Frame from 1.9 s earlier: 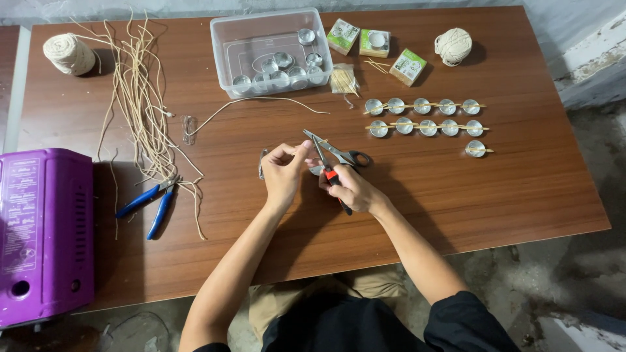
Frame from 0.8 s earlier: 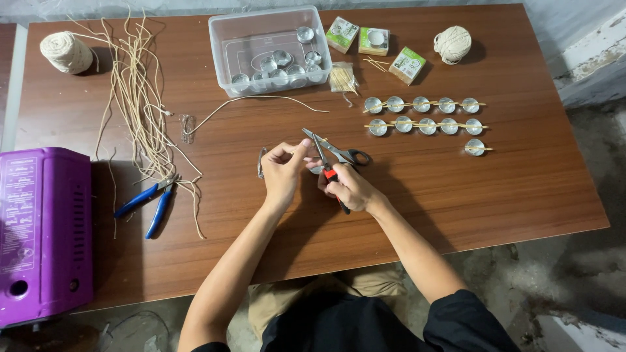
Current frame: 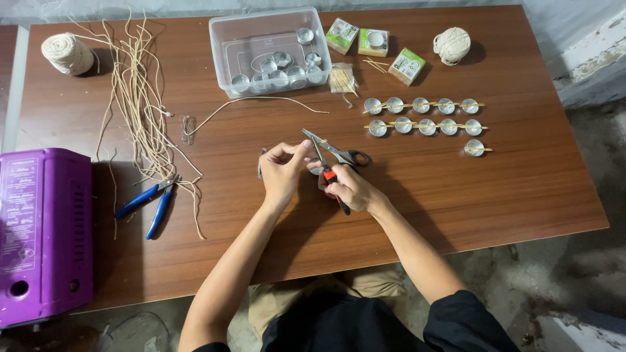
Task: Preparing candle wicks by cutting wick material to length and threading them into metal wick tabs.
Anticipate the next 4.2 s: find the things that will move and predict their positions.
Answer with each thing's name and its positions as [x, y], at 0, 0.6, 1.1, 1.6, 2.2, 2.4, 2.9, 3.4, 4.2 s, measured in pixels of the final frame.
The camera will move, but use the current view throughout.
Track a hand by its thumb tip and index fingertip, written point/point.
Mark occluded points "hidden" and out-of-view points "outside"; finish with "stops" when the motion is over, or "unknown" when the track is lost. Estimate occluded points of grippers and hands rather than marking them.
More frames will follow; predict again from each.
left hand: [314, 141]/[310, 152] [300, 136]/[301, 149] [304, 137]/[302, 146] [303, 143]/[302, 142] [306, 144]/[304, 148] [304, 143]/[302, 147] [301, 142]/[301, 147] [306, 143]/[302, 149] [310, 147]/[304, 154]

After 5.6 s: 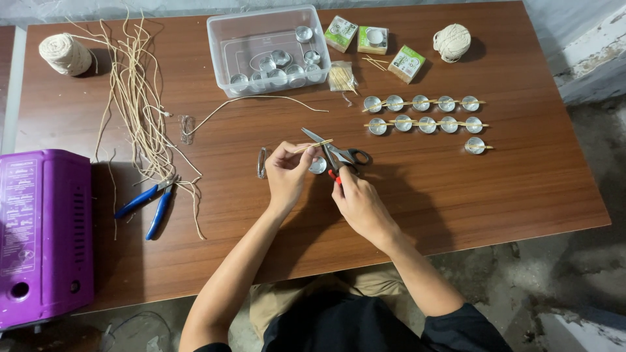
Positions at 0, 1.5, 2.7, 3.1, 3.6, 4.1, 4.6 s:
red and black needle-nose pliers: [336, 178] [337, 179] [331, 194] [323, 200] stops
thin wooden wick-holder stick: [319, 144] [319, 145] [298, 136] [303, 137] [320, 154] [324, 157] [329, 155]
left hand: [313, 147]/[306, 152] [314, 150]/[309, 158] [290, 140]/[284, 149] [297, 142]/[289, 149] [322, 157]/[311, 162] stops
right hand: [336, 184]/[337, 181] [333, 175]/[334, 169] [322, 194]/[329, 182] [311, 212]/[318, 189] [326, 159]/[325, 148] stops

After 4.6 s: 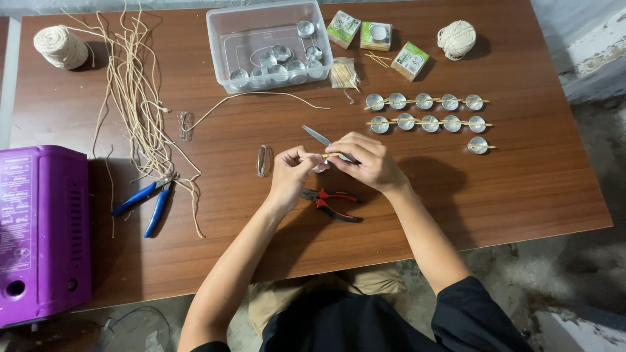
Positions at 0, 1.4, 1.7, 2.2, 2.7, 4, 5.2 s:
red and black needle-nose pliers: [328, 200] [319, 206] [273, 220] [237, 211] [222, 186] [215, 173] [215, 173]
black-handled scissors: [340, 152] [340, 152] [340, 152] [340, 152] [340, 152] [339, 152] [324, 130]
thin wooden wick-holder stick: [331, 154] [352, 121] [349, 124] [329, 142] [320, 153] [309, 196] [309, 196]
long strand of wick string: [253, 93] [253, 93] [253, 93] [253, 93] [253, 93] [247, 93] [244, 103]
left hand: [322, 156]/[314, 163] [339, 232]/[346, 198] [292, 255]/[304, 221] [249, 243]/[258, 211] [233, 215]/[234, 198] [307, 104]/[301, 100] [306, 106]/[312, 106]
right hand: [327, 155]/[327, 151] [360, 129]/[358, 127] [357, 131]/[355, 130] [339, 147]/[339, 141] [333, 155]/[332, 148] [350, 168]/[351, 150] [321, 147]/[321, 135]

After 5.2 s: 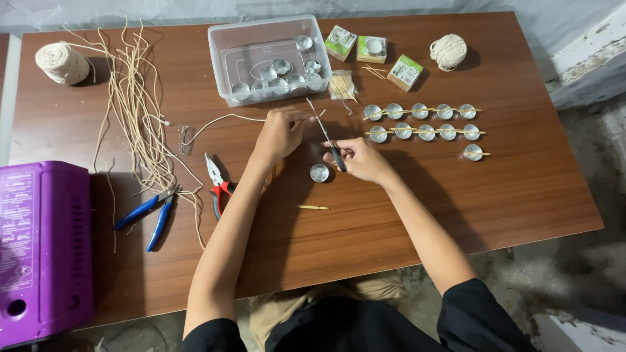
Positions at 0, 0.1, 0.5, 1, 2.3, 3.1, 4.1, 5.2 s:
black-handled scissors: [331, 144] [330, 145] [328, 148] [344, 149] [354, 168] stops
thin wooden wick-holder stick: [313, 207] [313, 207] [313, 207] [313, 207] [313, 206] [324, 168] stops
short piece of wick: hidden hidden hidden hidden [289, 139] [316, 165] [308, 168] [318, 172]
left hand: [309, 120]/[315, 120] [306, 122]/[313, 120] [307, 127]/[311, 127] [305, 115]/[303, 110] [288, 141]/[294, 137] [320, 170]/[318, 161] [314, 175]/[306, 163] [319, 173]/[316, 165]
right hand: [324, 159]/[324, 148] [323, 160]/[323, 150] [323, 160]/[321, 156] [345, 170]/[347, 152] [317, 212]/[323, 203] [326, 177]/[327, 170] [321, 178]/[320, 171] [322, 178]/[321, 160]

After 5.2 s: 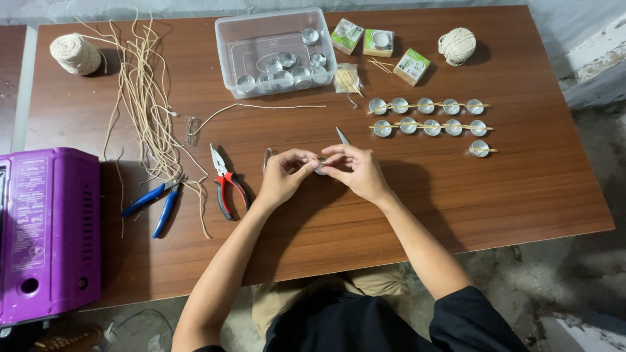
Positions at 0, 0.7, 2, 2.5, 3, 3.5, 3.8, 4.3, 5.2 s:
thin wooden wick-holder stick: [325, 164] [327, 182] [326, 188] [329, 181] [331, 178] [332, 178] [331, 180] [331, 180] [320, 165]
short piece of wick: [319, 163] [318, 179] [318, 177] [319, 172] [322, 171] [324, 174] [320, 175] [319, 174] [323, 165]
left hand: [321, 165]/[318, 157] [323, 172]/[321, 172] [319, 173]/[317, 173] [322, 166]/[323, 168] [323, 165]/[321, 171] [321, 165]/[320, 173] [319, 164]/[318, 175] stops
right hand: [323, 170]/[322, 152] [322, 176]/[321, 176] [320, 182]/[318, 183] [326, 178]/[319, 175] [318, 182]/[318, 166] [322, 176]/[321, 171] [320, 178]/[319, 174] [318, 180]/[319, 177] [326, 167]/[324, 164]

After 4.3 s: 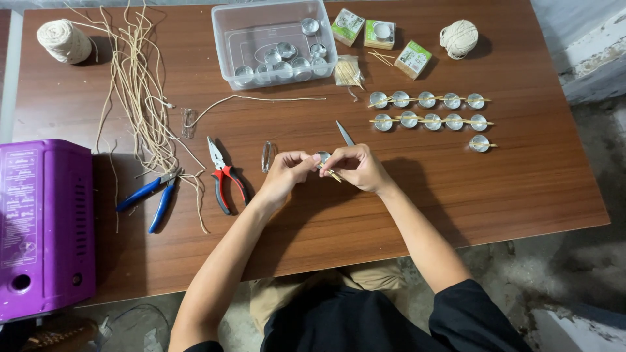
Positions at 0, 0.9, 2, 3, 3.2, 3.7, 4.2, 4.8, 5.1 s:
thin wooden wick-holder stick: [334, 174] [323, 158] [329, 165] [330, 152] [329, 153] [326, 154] [327, 155] stops
short piece of wick: [321, 167] [326, 158] [330, 163] [335, 155] [334, 155] [330, 156] [328, 158] stops
left hand: [321, 157]/[319, 169] [317, 158]/[315, 171] [323, 164]/[325, 167] [320, 158]/[310, 160] [319, 161]/[317, 155] [319, 160]/[316, 155] [316, 159]/[316, 156] stops
right hand: [320, 174]/[321, 170] [329, 160]/[326, 157] [334, 163]/[330, 161] [335, 152]/[333, 148] [336, 152]/[335, 149] [335, 157]/[332, 153] [336, 154]/[334, 152] [335, 159]/[334, 159] [337, 160]/[335, 159]

